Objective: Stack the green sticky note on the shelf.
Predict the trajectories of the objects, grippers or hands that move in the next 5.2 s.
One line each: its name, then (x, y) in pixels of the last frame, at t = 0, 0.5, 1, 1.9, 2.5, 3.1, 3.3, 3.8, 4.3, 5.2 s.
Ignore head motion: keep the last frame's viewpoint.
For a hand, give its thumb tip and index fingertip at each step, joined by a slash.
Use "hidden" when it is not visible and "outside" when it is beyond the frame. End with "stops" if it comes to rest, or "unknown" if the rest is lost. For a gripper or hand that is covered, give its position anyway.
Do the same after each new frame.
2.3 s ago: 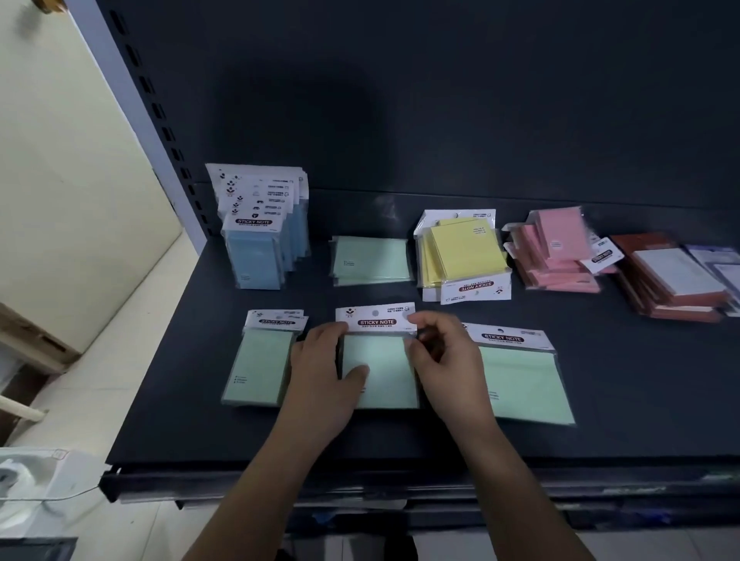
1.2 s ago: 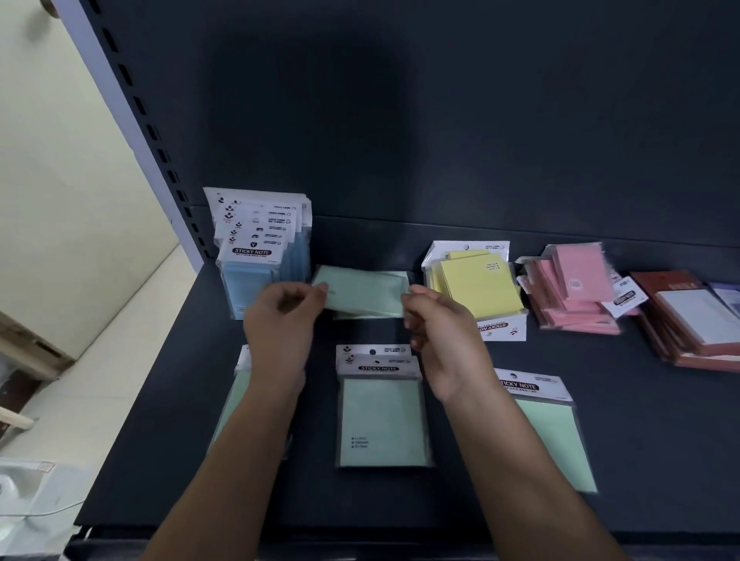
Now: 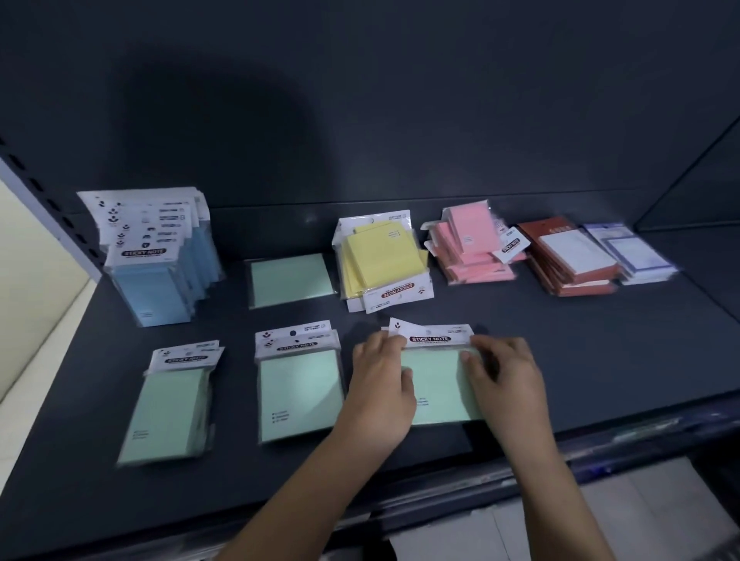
wide green sticky note pack: (290, 280) (290, 280) (271, 275) (435, 363) (438, 374) (445, 369) (398, 323) (261, 235) (275, 242) (277, 242)
left hand: (402, 356)/(405, 325) (291, 305)/(281, 280) (252, 277)/(245, 271) (406, 362)/(403, 308) (444, 371)/(402, 321) (411, 352)/(416, 323) (360, 307)/(365, 271) (239, 235)/(220, 203) (272, 260)/(239, 230) (276, 267)/(242, 238)
right hand: (468, 352)/(470, 334) (351, 317)/(347, 300) (274, 268)/(299, 267) (474, 337)/(468, 314) (479, 356)/(478, 335) (489, 366)/(486, 332) (460, 325)/(457, 285) (306, 233)/(308, 200) (307, 245)/(312, 217) (306, 259)/(307, 240)

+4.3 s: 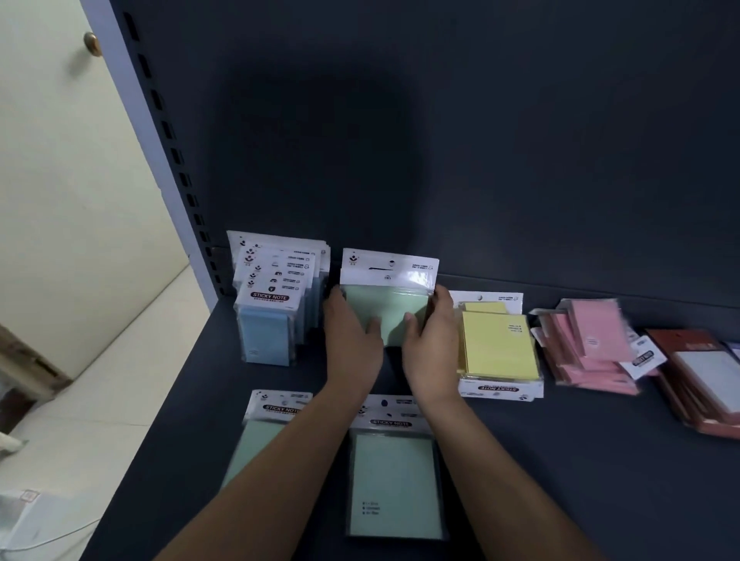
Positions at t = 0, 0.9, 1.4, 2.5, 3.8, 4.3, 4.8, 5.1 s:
square green sticky note packs: (394, 471) (394, 471) (394, 471) (406, 504) (387, 327) (386, 327) (387, 313) (387, 313)
wide green sticky note pack: (386, 307) (387, 306) (389, 310) (389, 281) stops
narrow green sticky note packs: (259, 442) (259, 442) (259, 442) (259, 442) (259, 442) (259, 442) (268, 447) (273, 450)
left hand: (374, 319)/(349, 283) (376, 327)/(349, 291) (372, 349)/(341, 310) (369, 518)/(395, 462) (367, 358)/(351, 318) (366, 359)/(343, 315) (329, 397)/(304, 350) (256, 438)/(249, 417)
right hand: (414, 312)/(423, 285) (409, 326)/(412, 306) (404, 339)/(413, 324) (428, 494)/(434, 450) (406, 335)/(418, 315) (402, 342)/(416, 313) (379, 400)/(383, 370) (285, 453)/(303, 466)

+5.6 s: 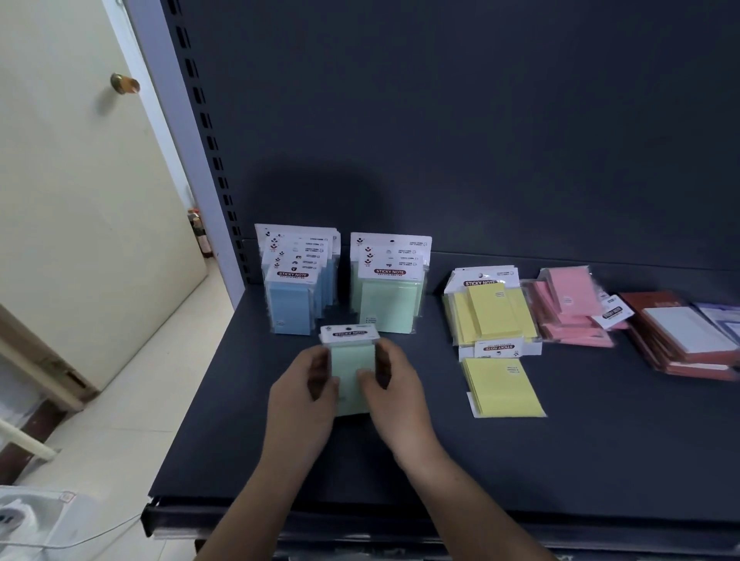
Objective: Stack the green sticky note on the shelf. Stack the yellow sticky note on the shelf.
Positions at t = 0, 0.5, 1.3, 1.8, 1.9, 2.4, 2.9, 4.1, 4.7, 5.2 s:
narrow green sticky note packs: (351, 370) (395, 310) (391, 307) stops
square yellow sticky note pack: (503, 387) (503, 387) (503, 387) (503, 387) (503, 387) (503, 387) (501, 389) (524, 370) (507, 409) (427, 424)
left hand: (332, 377)/(337, 348) (379, 325)/(369, 278) (377, 323)/(361, 301) (385, 324)/(362, 307) (382, 322)/(364, 307) (373, 322)/(353, 301) (489, 373)/(473, 372) (533, 369)/(519, 353) (504, 369)/(502, 385) (402, 385)/(387, 389)
right hand: (362, 371)/(359, 338) (401, 317)/(417, 287) (408, 305)/(421, 276) (406, 318)/(411, 303) (403, 319)/(409, 305) (417, 332)/(423, 307) (535, 379)/(536, 359) (582, 376)/(539, 367) (523, 406)/(531, 360) (452, 393)/(449, 378)

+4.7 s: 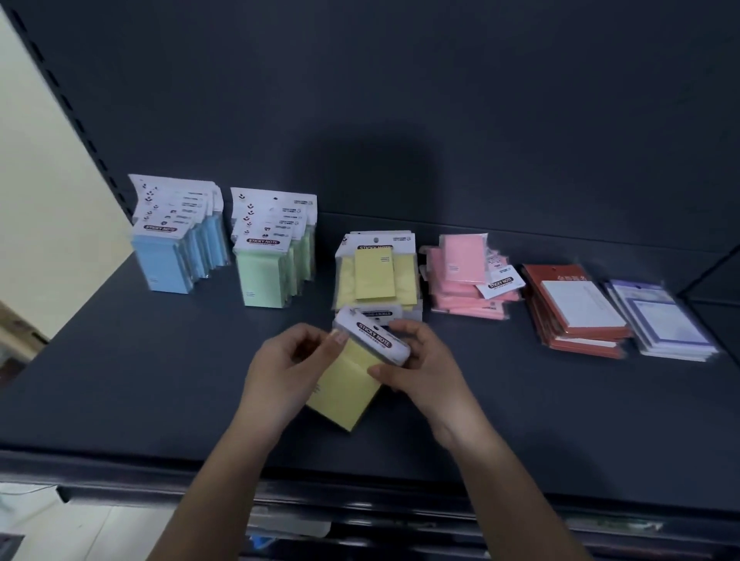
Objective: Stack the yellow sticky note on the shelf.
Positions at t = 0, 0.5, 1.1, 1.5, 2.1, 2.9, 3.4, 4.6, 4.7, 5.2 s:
square yellow sticky note pack: (353, 372) (285, 384) (273, 385) stops
narrow yellow sticky note pack: (375, 276) (375, 276) (370, 277) (395, 316) (444, 381) (503, 398) (517, 392) stops
wide yellow sticky note pack: (405, 281) (405, 281) (405, 281) (405, 281) (405, 281) (405, 281) (374, 332) (390, 346) (397, 352) (387, 403)
left hand: (341, 329)/(342, 347) (263, 345)/(252, 349) (368, 309)/(352, 272) (382, 324)/(373, 298) (442, 368)/(434, 360) (497, 398)/(482, 348) (369, 330)/(349, 294) (380, 351)/(367, 322) (376, 339)/(372, 330) (369, 377)/(366, 329)
right hand: (368, 370)/(384, 324) (308, 355)/(311, 340) (384, 314)/(391, 288) (399, 327)/(408, 315) (459, 349)/(467, 334) (513, 372)/(502, 349) (412, 339)/(420, 319) (435, 350)/(445, 337) (439, 353)/(453, 340) (435, 383)/(430, 362)

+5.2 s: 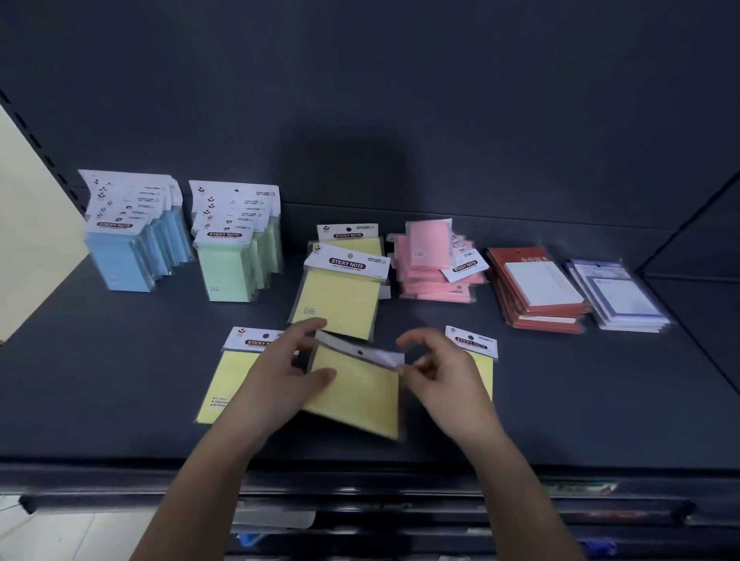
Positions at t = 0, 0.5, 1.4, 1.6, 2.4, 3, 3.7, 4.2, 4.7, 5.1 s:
wide yellow sticky note pack: (354, 389) (371, 396) (363, 389) (363, 389) (363, 389) hidden hidden hidden hidden hidden
wide yellow sticky note pack: (340, 294) (340, 294) (340, 292) (345, 305) (371, 380) (362, 381) stops
wide yellow sticky note pack: (356, 248) (356, 248) (356, 248) (356, 248) (356, 248) (356, 248) (356, 248) (327, 258) (321, 286) (374, 337)
left hand: (335, 364)/(330, 317) (366, 401)/(361, 346) (310, 302)/(308, 288) (309, 295)/(291, 299) (349, 378)/(341, 359) (376, 416)/(354, 331) (375, 379)/(355, 304) (314, 266)/(308, 270) (339, 262)/(309, 232) (353, 341)/(345, 311)
right hand: (400, 366)/(394, 346) (385, 374)/(366, 365) (374, 305)/(373, 289) (391, 302)/(388, 284) (398, 377)/(396, 364) (370, 361)/(372, 339) (379, 307)/(373, 288) (370, 284)/(366, 265) (357, 279)/(383, 224) (419, 302)/(419, 303)

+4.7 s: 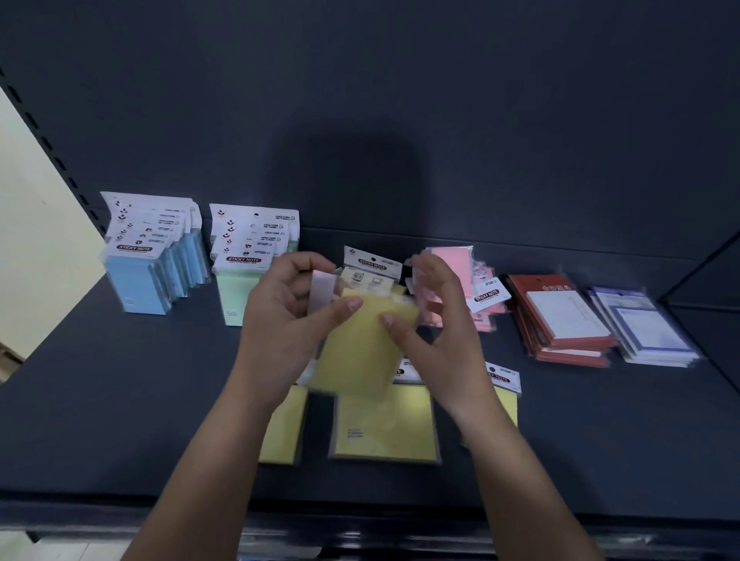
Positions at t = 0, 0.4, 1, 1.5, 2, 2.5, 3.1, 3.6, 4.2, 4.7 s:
wide yellow sticky note pack: (361, 341) (412, 391) (390, 423) (380, 409) stops
square yellow sticky note pack: (369, 275) (369, 275) (369, 275) (369, 275) (373, 267) (341, 283) (247, 404) (239, 407) (254, 401) (254, 401)
left hand: (367, 300)/(337, 268) (377, 380)/(368, 345) (347, 388)/(353, 364) (357, 331)/(343, 296) (347, 304)/(344, 292) (337, 294)/(354, 307) (257, 373)/(248, 338) (247, 401)/(237, 362) (290, 350)/(259, 306) (369, 294)/(358, 277)
right hand: (382, 314)/(410, 258) (445, 338)/(446, 340) (419, 391)/(414, 363) (371, 329)/(376, 304) (390, 313)/(391, 293) (327, 350)/(316, 336) (292, 382)/(290, 356) (297, 380)/(284, 356) (332, 333)/(336, 307) (375, 327)/(378, 300)

